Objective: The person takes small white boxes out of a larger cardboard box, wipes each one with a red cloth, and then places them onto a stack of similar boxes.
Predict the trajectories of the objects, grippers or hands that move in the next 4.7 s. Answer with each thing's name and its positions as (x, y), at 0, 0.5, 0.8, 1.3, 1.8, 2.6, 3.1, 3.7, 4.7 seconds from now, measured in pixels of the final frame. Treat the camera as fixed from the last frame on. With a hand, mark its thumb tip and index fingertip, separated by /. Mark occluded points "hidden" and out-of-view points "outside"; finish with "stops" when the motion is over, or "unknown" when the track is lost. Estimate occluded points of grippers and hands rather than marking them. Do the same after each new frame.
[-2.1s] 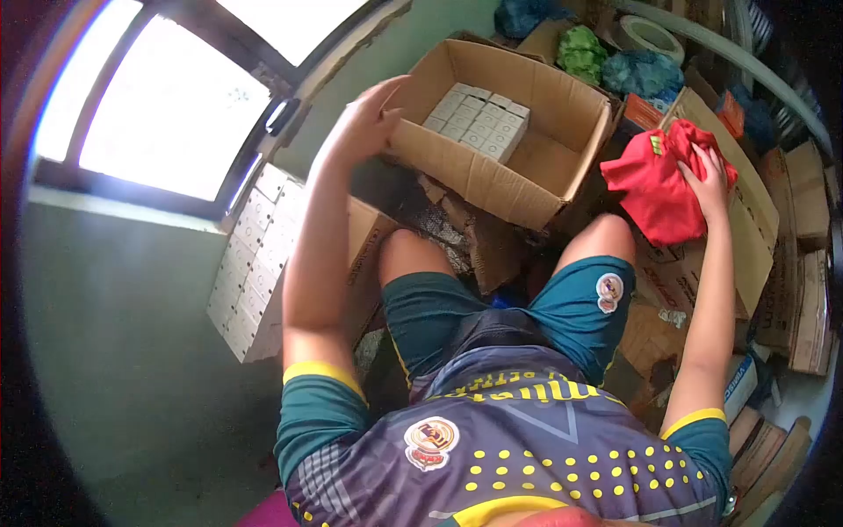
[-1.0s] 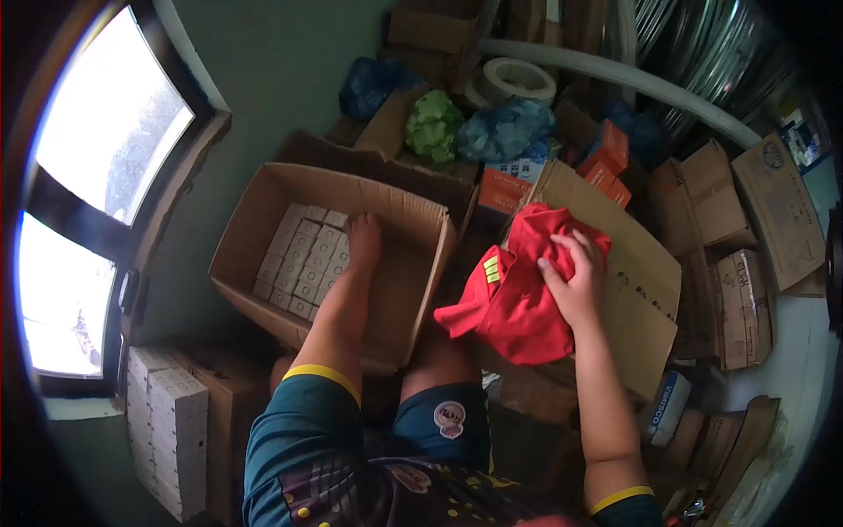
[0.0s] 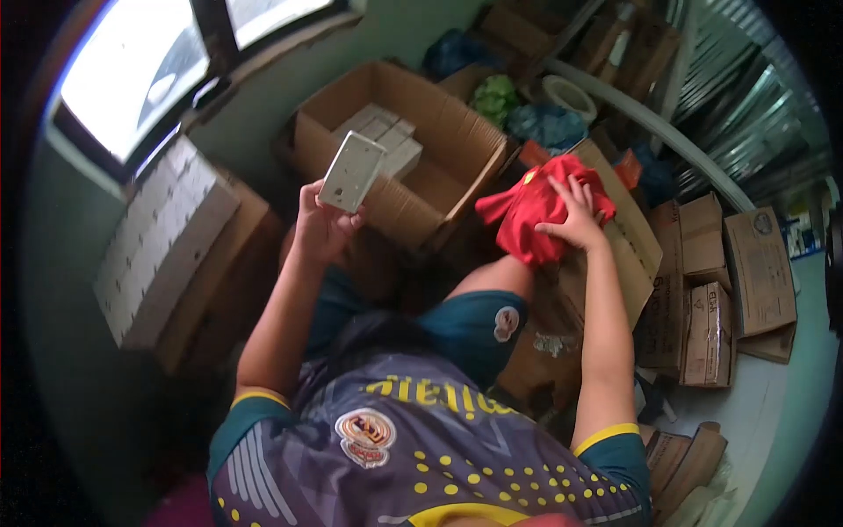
red cloth: (543, 208) (527, 187) (343, 297) (468, 265) (384, 234) (482, 222) (491, 199) (439, 216) (479, 235)
small white box: (352, 171) (287, 324) (349, 216) (398, 233) (362, 188) (395, 177) (418, 209) (384, 287) (380, 224)
left hand: (319, 182)/(350, 175) (276, 310)/(272, 226) (357, 230)/(349, 175) (419, 238)/(432, 214) (361, 188)/(391, 169) (419, 191)/(420, 170) (439, 193)/(441, 177) (394, 200)/(424, 216) (376, 205)/(406, 187)
right hand: (536, 230)/(552, 179) (571, 196)/(563, 176) (399, 263)/(425, 196) (514, 223)/(496, 209) (354, 273)/(401, 206) (461, 220)/(505, 182) (499, 207)/(507, 179) (425, 237)/(436, 176) (454, 237)/(488, 210)

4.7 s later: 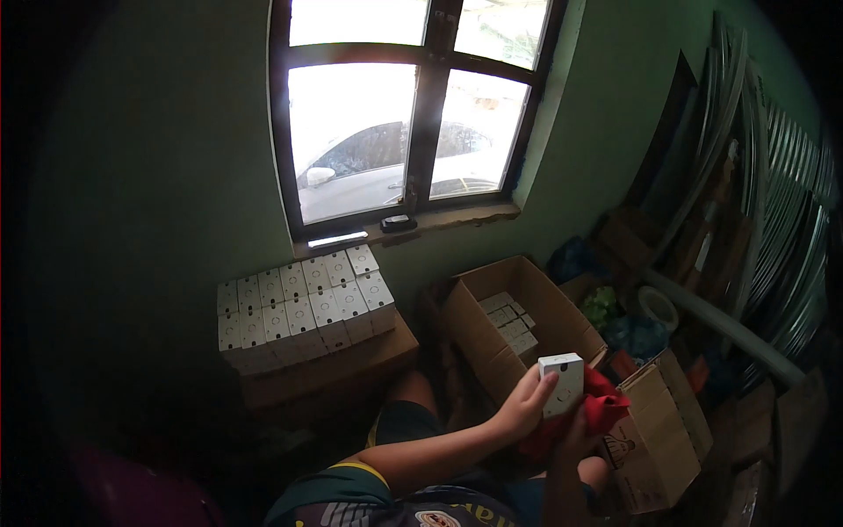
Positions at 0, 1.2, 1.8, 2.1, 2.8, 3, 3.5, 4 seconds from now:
red cloth: (593, 408) (559, 367) (551, 357) (546, 434) (501, 388) (592, 366) (645, 398) (646, 400)
small white box: (561, 383) (555, 380) (562, 387) (544, 386) (462, 339) (309, 289) (222, 291) (228, 290)
left hand: (552, 373)/(564, 368) (555, 379)/(555, 381) (558, 390)/(554, 387) (529, 369)/(544, 369) (446, 370)/(468, 301) (314, 321)/(317, 256) (221, 311)/(221, 277) (225, 309)/(223, 276)
right hand: (579, 407)/(601, 394) (569, 395)/(579, 365) (568, 399)/(576, 369) (585, 378)/(567, 363) (509, 357)/(516, 350) (608, 333)/(609, 335) (671, 381)/(667, 378) (668, 388)/(658, 379)

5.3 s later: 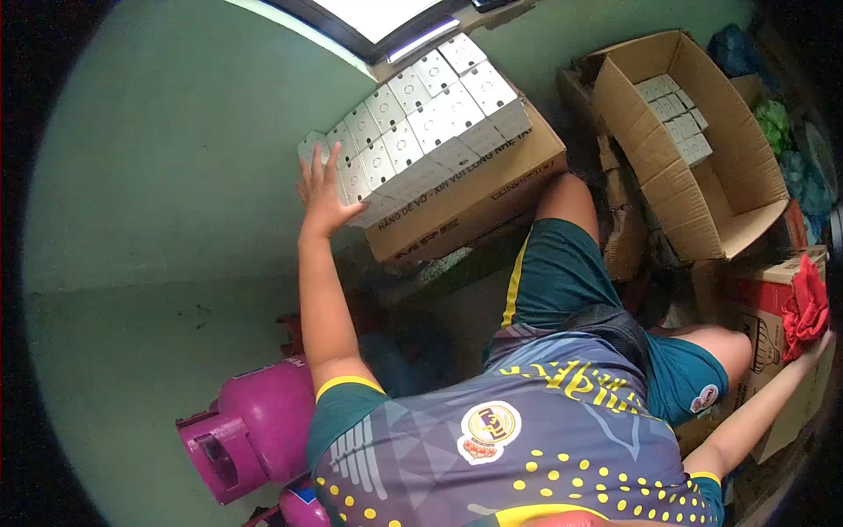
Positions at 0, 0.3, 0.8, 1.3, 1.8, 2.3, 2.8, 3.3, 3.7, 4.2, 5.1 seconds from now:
red cloth: (805, 307) (803, 307) (803, 306) (805, 308) (810, 297) (812, 292) (816, 297) (792, 312) (762, 330) (785, 358) (807, 337)
small white box: hidden hidden hidden hidden (729, 151) (702, 138) (762, 158) (789, 277) (740, 266) (784, 272) (780, 230)
left hand: (365, 209)/(338, 145) (367, 206)/(340, 142) (392, 192)/(356, 125) (430, 155)/(373, 85) (738, 156)/(738, 137) (707, 161)/(707, 149) (761, 154)/(758, 123) (784, 311)/(780, 192) (729, 228)/(770, 258) (777, 296)/(787, 275) (781, 228)/(761, 179)
right hand: (829, 299)/(822, 280) (827, 299)/(820, 282) (826, 296)/(821, 282) (829, 311)/(828, 302) unknown

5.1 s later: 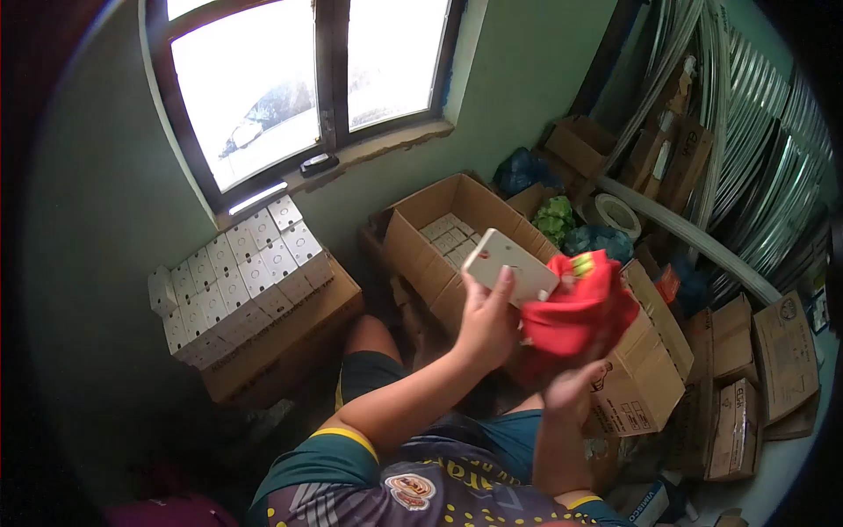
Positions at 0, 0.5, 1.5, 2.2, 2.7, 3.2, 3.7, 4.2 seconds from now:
red cloth: (577, 314) (576, 321) (570, 327) (546, 326) (539, 309) (542, 307) (564, 299) (538, 336)
small white box: (510, 270) (536, 302) (536, 328) (524, 334) (507, 319) (503, 302) (524, 335) (498, 367)
left hand: (506, 267)/(492, 250) (537, 310)/(525, 278) (540, 332)/(525, 304) (541, 336)/(538, 307) (506, 301)/(521, 292) (494, 293)/(491, 273) (515, 315)/(518, 299) (509, 305)/(513, 316)
right hand: (594, 352)/(591, 305) (588, 335)/(607, 312) (595, 320)/(587, 304) (550, 340)/(566, 291) (526, 348)/(566, 299) (519, 347)/(574, 303) (563, 334)/(599, 301) (519, 356)/(533, 318)

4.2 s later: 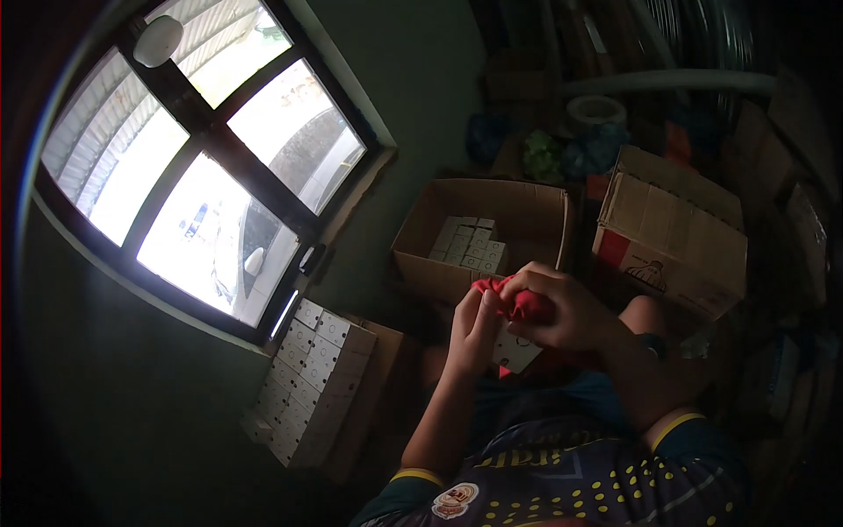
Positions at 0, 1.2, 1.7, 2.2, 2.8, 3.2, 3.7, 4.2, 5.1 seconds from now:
red cloth: (523, 306) (469, 275) (481, 300) (480, 380) (463, 368) (625, 213) (683, 244) (681, 246) (672, 232)
small white box: (515, 348) (488, 326) (529, 333) (447, 333) (428, 309) (274, 364) (261, 403) stops
left hand: (488, 291)/(505, 294) (453, 319)/(471, 316) (520, 321)/(513, 320) (400, 312)/(423, 303) (435, 350)/(438, 300) (283, 388)/(273, 353) (265, 424)/(257, 394) (269, 426)/(260, 396) (429, 262)/(426, 230)
right hand: (517, 333)/(507, 294) (496, 336)/(501, 286) (557, 336)/(535, 256) (477, 372)/(466, 313) (441, 336)/(439, 305) (658, 157)/(659, 150) (670, 199)/(674, 196) (654, 209)/(660, 203) (664, 214)/(678, 191)

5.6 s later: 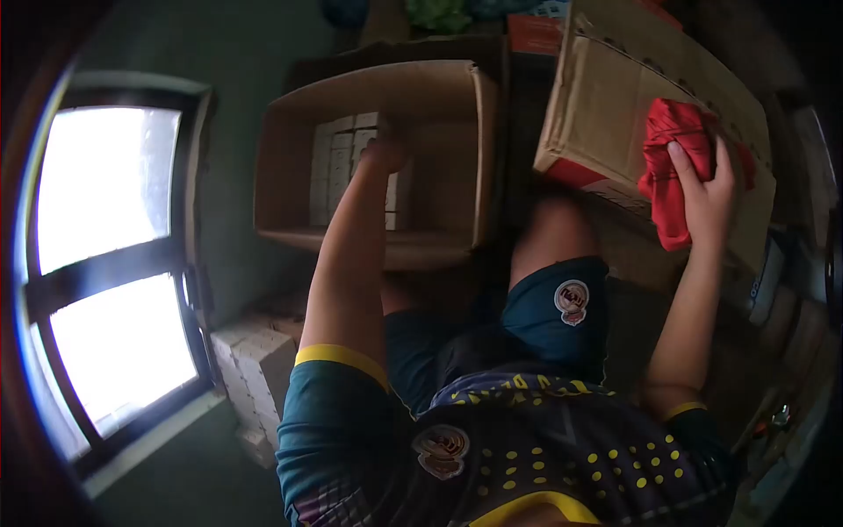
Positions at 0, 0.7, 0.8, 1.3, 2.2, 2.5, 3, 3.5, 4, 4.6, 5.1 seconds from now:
red cloth: (678, 165) (676, 170) (677, 170) (680, 171) (452, 411) (410, 449) (375, 516) (417, 514) outside (483, 502) (481, 511)
small white box: (399, 158) (417, 156) (420, 163) (402, 146) (373, 399) (321, 426) (322, 431) (330, 516) outside outside outside
left hand: (405, 154)/(396, 140) (415, 159)/(411, 151) (415, 161)/(411, 153) (416, 164)/(412, 155) (422, 393)/(387, 365) (317, 409)/(328, 370) (339, 408)/(363, 385) (356, 496)/(347, 458) outside/(341, 495) (410, 517)/(355, 498) (477, 524)/(449, 516)
right hand: (674, 142)/(701, 120) (672, 149)/(699, 135) (671, 148)/(698, 138) (671, 149)/(700, 139) (432, 413)/(524, 337) (409, 444)/(376, 430) (371, 511)/outside outside (393, 519)/outside outside/(510, 474) outside

